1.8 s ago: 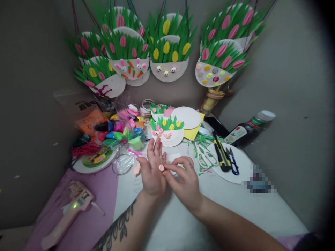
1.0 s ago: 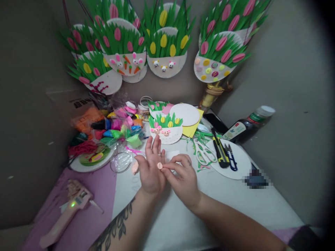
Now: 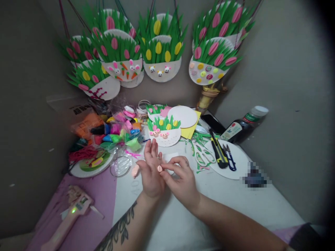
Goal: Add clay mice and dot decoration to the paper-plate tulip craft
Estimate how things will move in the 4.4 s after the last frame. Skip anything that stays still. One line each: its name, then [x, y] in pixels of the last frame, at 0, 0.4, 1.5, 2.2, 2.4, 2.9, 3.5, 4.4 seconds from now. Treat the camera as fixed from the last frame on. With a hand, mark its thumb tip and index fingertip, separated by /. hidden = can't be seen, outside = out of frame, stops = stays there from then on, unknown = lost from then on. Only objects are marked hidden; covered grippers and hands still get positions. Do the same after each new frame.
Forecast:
flattened peach clay piece: [160, 169] [159, 168] [161, 168] [164, 169] [164, 170] [165, 170] [166, 172] [161, 168]
left hand: [136, 156]/[152, 139] [137, 150]/[157, 141] [141, 149]/[161, 144] [146, 150]/[165, 146] [146, 151]/[165, 146] [145, 150]/[165, 146] [150, 150]/[169, 148] [139, 151]/[157, 143]
right hand: [163, 168]/[161, 167] [168, 171]/[164, 168] [169, 175]/[164, 170] [170, 172]/[166, 167] [169, 172]/[165, 168] [170, 174]/[165, 168] [172, 172]/[164, 166] [166, 178]/[160, 167]

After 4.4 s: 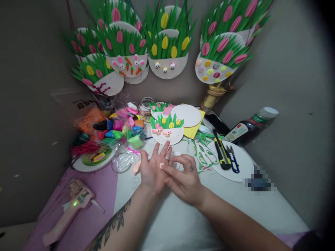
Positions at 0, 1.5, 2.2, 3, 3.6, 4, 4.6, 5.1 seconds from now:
left hand: [141, 148]/[159, 141] [142, 148]/[160, 141] [142, 148]/[160, 141] [140, 152]/[156, 139] [138, 151]/[155, 138] [138, 149]/[156, 138] [146, 147]/[167, 143] [148, 148]/[168, 144]
right hand: [168, 177]/[162, 166] [168, 177]/[162, 166] [168, 177]/[163, 166] [168, 168]/[167, 166] [167, 168]/[166, 166] [167, 167]/[166, 166] [170, 170]/[166, 167] [171, 170]/[166, 168]

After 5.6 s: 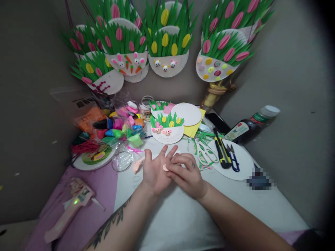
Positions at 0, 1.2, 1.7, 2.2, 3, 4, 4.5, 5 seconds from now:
flattened peach clay piece: [165, 167] [176, 152] [175, 153] [177, 154] [177, 154] [172, 158] stops
left hand: [148, 147]/[168, 144] [177, 154]/[178, 155] [176, 154]/[177, 155] [178, 154]/[178, 156] [179, 154]/[179, 156] [142, 137]/[142, 136] stops
right hand: [170, 172]/[166, 167] [180, 156]/[177, 152] [179, 158]/[174, 155] [178, 157]/[175, 149] [178, 156]/[175, 149] [173, 159]/[168, 155] [174, 159]/[175, 159] [175, 160]/[176, 161]

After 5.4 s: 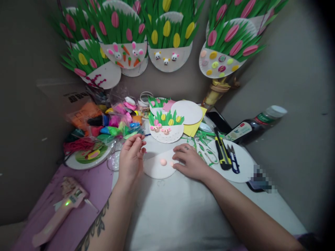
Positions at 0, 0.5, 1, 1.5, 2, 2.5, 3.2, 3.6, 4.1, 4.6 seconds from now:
clear bag of peach clay: [134, 168] [134, 168] [140, 160] [170, 164] [167, 161] [170, 163] [171, 165] [142, 149] [138, 155] [138, 155]
small peach clay ball: hidden hidden hidden hidden hidden hidden hidden [184, 152] [173, 161] [170, 165]
left hand: [142, 137]/[140, 136] [139, 163]/[140, 152] [146, 160]/[145, 159] [172, 164]/[172, 158] [167, 161]/[166, 154] [168, 163]/[171, 160] [167, 165]/[172, 162] [140, 148]/[139, 143] [172, 164]/[174, 163] [172, 164]/[171, 171]
right hand: [174, 165]/[174, 161] [179, 163]/[181, 166] [181, 165]/[177, 163] [178, 165]/[176, 162] [181, 159]/[176, 158] [172, 163]/[171, 159] [173, 162]/[173, 164] [186, 150]/[183, 152] [173, 161]/[172, 156] [171, 166]/[168, 163]

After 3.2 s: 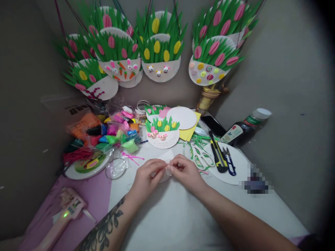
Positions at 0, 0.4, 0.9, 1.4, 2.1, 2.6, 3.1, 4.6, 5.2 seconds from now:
clear bag of peach clay: [166, 169] [139, 155] [135, 162] [135, 162] [140, 160] [162, 168] [164, 170] [140, 161] [161, 165]
small peach clay ball: hidden [179, 156] [169, 166] [165, 170] [176, 163] hidden hidden hidden hidden
left hand: [163, 170]/[168, 167] [137, 155]/[137, 150] [167, 169]/[170, 168] [167, 169]/[168, 176] [140, 158]/[139, 158] [161, 170]/[161, 166] [164, 172]/[163, 169] [140, 158]/[138, 159] [160, 168]/[158, 164]
right hand: [169, 167]/[169, 169] [180, 154]/[178, 157] [169, 166]/[168, 161] [167, 171]/[163, 169] [177, 161]/[174, 163] [172, 166]/[171, 165] [168, 170]/[165, 167] [177, 158]/[175, 156] [169, 167]/[174, 169]

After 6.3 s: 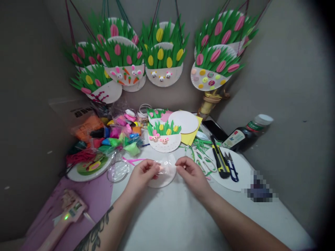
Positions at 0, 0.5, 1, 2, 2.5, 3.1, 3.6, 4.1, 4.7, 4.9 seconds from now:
clear bag of peach clay: [165, 169] [164, 171] [166, 171] [134, 164] [134, 164] hidden hidden hidden hidden hidden
small peach clay ball: [184, 167] hidden hidden [180, 165] [165, 154] hidden hidden hidden [139, 171] hidden
left hand: [162, 165]/[158, 168] [166, 173]/[161, 168] [168, 172]/[162, 170] [158, 167]/[161, 164] [158, 161]/[160, 159] [149, 157]/[149, 156] [142, 151]/[152, 146] [117, 156]/[140, 146] [114, 156]/[137, 145] [116, 156]/[142, 146]
right hand: [175, 167]/[174, 166] [172, 171]/[169, 169] [170, 173]/[166, 170] [180, 166]/[179, 159] [165, 149]/[163, 147] [159, 151]/[152, 151] [157, 159]/[155, 160] [141, 194]/[132, 174] [142, 193]/[133, 172] [141, 197]/[133, 174]

